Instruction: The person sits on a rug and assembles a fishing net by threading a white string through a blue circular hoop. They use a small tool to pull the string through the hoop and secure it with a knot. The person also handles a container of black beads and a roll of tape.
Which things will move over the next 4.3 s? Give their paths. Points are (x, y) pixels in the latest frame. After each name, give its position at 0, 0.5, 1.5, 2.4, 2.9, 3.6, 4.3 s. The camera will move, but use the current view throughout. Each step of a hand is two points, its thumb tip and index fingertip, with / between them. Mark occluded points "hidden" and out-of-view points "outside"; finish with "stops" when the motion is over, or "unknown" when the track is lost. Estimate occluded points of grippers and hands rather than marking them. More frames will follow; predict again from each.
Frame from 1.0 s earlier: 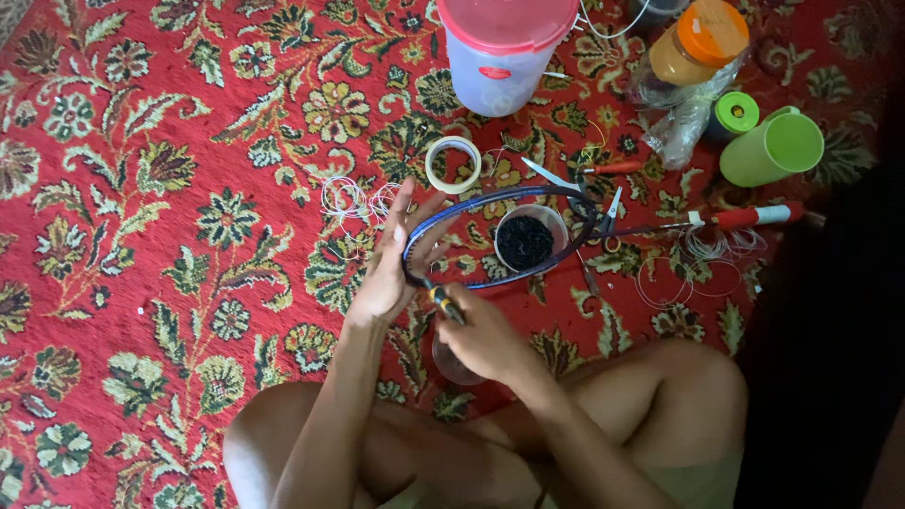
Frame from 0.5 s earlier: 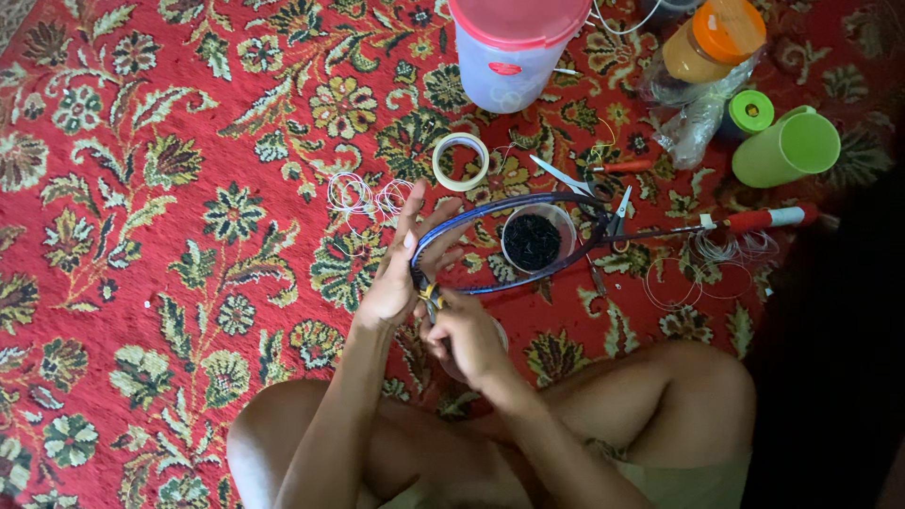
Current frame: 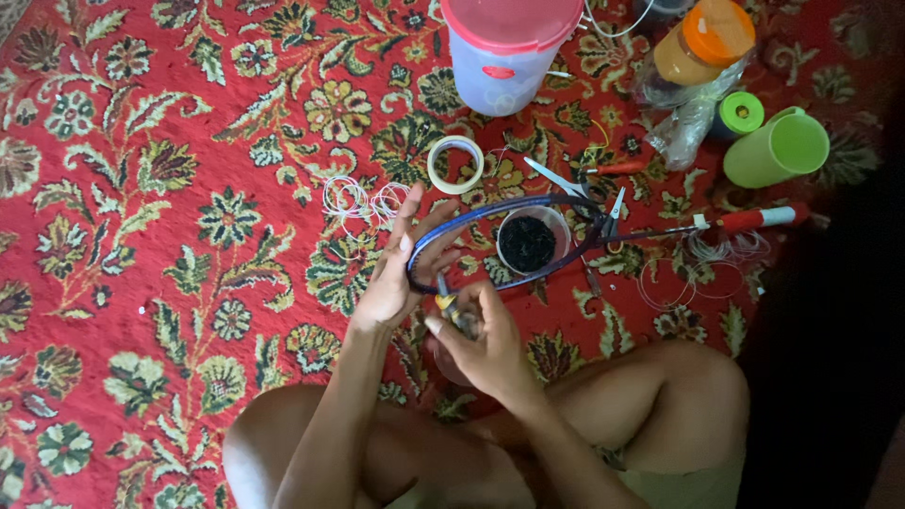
yellow and black pliers: (450, 305) (438, 313) (434, 312) (434, 311) (431, 304) stops
left hand: (404, 237)/(417, 186) (407, 244)/(421, 189) (410, 249)/(427, 191) (409, 247)/(430, 193) (411, 253)/(431, 197) stops
right hand: (429, 329)/(452, 309) (435, 337)/(437, 325) (429, 337)/(427, 326) (456, 331)/(418, 323) (426, 334)/(422, 332) (427, 336)/(415, 325) (424, 333)/(417, 336)

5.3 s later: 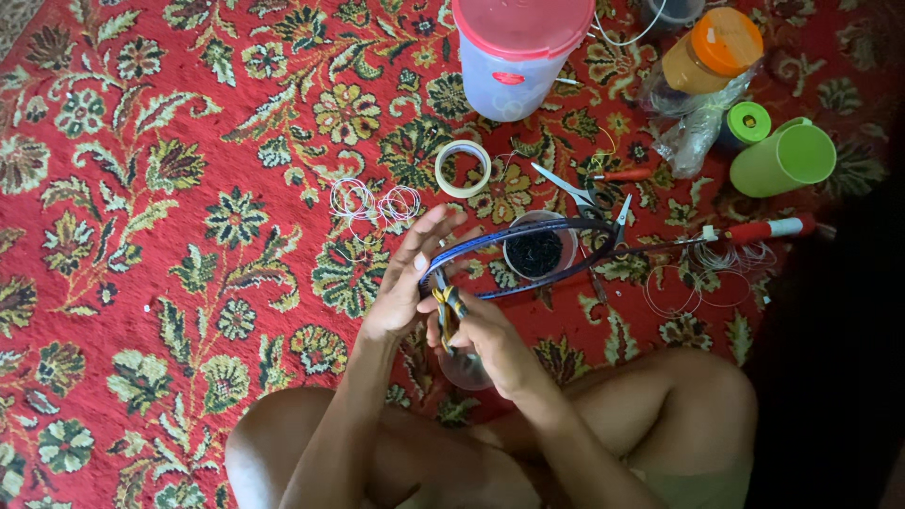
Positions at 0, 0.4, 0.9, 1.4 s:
blue badminton racket frame with red and white grip: (612, 246) (615, 246) (588, 242) (582, 250)
yellow and black pliers: (447, 307) (454, 305) (535, 348) hidden
left hand: (424, 257)/(443, 206) (428, 262)/(450, 206) (402, 226)/(430, 238) (382, 229)/(418, 248)
right hand: (452, 337)/(425, 322) (478, 327)/(434, 318) (541, 374)/(552, 357) (573, 360)/(588, 343)

